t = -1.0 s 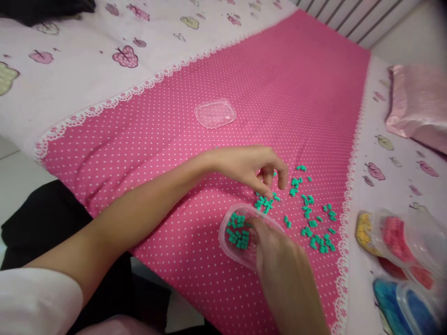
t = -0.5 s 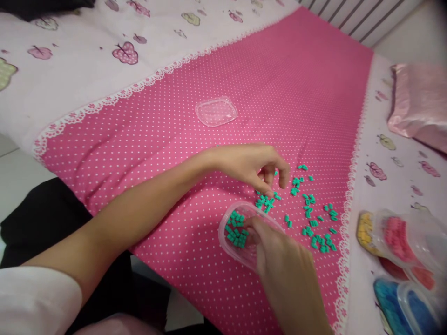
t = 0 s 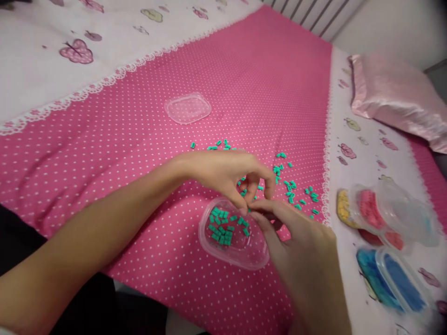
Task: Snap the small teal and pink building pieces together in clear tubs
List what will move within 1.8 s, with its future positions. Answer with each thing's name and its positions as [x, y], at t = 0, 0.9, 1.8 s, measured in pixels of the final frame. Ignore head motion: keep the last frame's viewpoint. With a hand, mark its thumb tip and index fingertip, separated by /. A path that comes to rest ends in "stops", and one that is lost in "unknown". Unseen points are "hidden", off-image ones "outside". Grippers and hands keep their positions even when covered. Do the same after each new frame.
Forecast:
left hand: [249, 218]/[265, 206] [234, 208]/[262, 192] [235, 208]/[264, 192]
right hand: [261, 208]/[252, 209] [254, 226]/[240, 225] [254, 231]/[234, 236]

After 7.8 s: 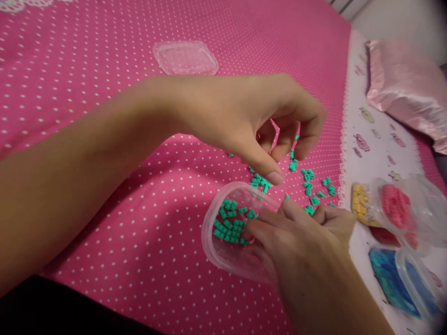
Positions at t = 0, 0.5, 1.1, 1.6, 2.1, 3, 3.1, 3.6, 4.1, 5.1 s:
small teal building piece: hidden hidden hidden hidden [283, 179] [279, 200] [273, 214] [245, 235] [242, 239] [242, 238]
left hand: [287, 185]/[297, 166] [286, 176]/[291, 161] [284, 166]/[289, 152] [225, 149]/[234, 149] [276, 184]/[287, 181] [282, 190]/[330, 174] [283, 174]/[318, 162] [275, 169]/[297, 169] [270, 169]/[295, 169] [267, 167]/[287, 171]
right hand: [256, 231]/[250, 253] [261, 235]/[250, 249] [257, 235]/[253, 253] [306, 193]/[300, 194] [292, 196]/[282, 200] [293, 203]/[284, 208] [288, 215]/[275, 220] [270, 233]/[250, 245] [267, 235]/[247, 246] [261, 233]/[251, 251]

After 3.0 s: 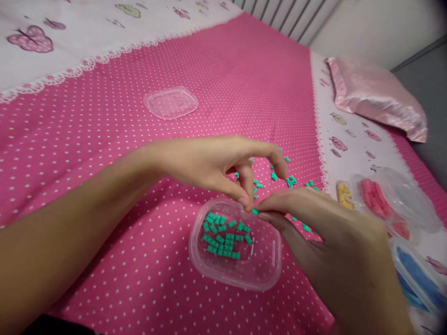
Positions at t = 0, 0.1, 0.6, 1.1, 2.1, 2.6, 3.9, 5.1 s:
small teal building piece: [255, 212] [256, 225] [237, 248] [235, 252] [236, 251] [234, 251] hidden hidden
left hand: [254, 203]/[287, 185] [253, 190]/[278, 177] [249, 186]/[266, 184] [246, 186]/[265, 183] [244, 184]/[260, 186] [242, 183]/[264, 186] [202, 153]/[206, 159] [254, 213]/[253, 205]
right hand: [268, 212]/[261, 218] [268, 224]/[258, 230] [259, 243]/[243, 257] [257, 246]/[240, 259] [252, 244]/[244, 263] [245, 244]/[240, 262] [280, 201]/[271, 204] [265, 222]/[255, 224]

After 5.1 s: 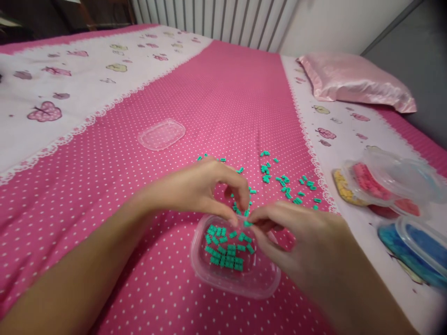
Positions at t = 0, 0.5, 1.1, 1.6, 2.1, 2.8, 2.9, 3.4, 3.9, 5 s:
small teal building piece: [247, 223] [240, 250] [238, 250] [239, 250] [238, 250] hidden hidden hidden hidden hidden
left hand: [243, 222]/[242, 214] [230, 203]/[237, 187] [227, 201]/[234, 186] [228, 200]/[236, 187] [230, 197]/[236, 187] [228, 197]/[236, 186] [226, 197]/[236, 186] [227, 196]/[235, 186] [227, 194]/[233, 186] [191, 167]/[197, 163]
right hand: [260, 227]/[250, 231] [256, 238]/[255, 260] [258, 241]/[252, 261] [252, 243]/[248, 259] [258, 238]/[253, 260] [256, 238]/[253, 258] [254, 239]/[253, 257] [260, 239]/[257, 258] [254, 240]/[254, 258] [263, 237]/[255, 243]

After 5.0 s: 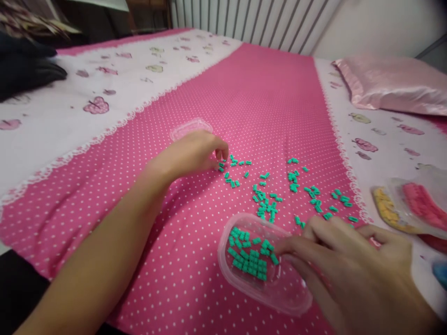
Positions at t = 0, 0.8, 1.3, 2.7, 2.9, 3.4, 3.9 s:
small teal building piece: hidden [278, 208] [273, 234] [262, 253] stops
left hand: [218, 164]/[224, 161] [271, 224]/[281, 213] [269, 235]/[291, 207] [260, 217]/[272, 200] stops
right hand: [296, 246]/[284, 250] [284, 224]/[270, 216] [290, 236]/[278, 236] [284, 236]/[278, 253] [283, 238]/[279, 255] [283, 239]/[275, 255] [286, 239]/[279, 258]

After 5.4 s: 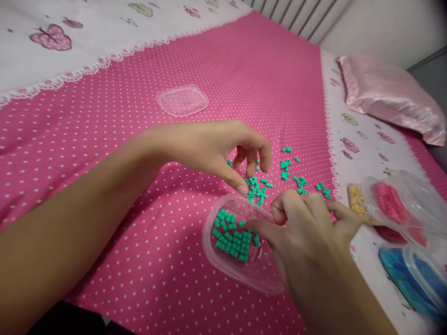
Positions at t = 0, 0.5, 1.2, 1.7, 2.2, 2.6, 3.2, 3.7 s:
right hand: [258, 215]/[265, 233] [258, 215]/[253, 231] [267, 219]/[257, 231] [261, 215]/[254, 230] [255, 219]/[256, 229] [259, 215]/[255, 220] [257, 203]/[251, 212] [262, 203]/[252, 217]

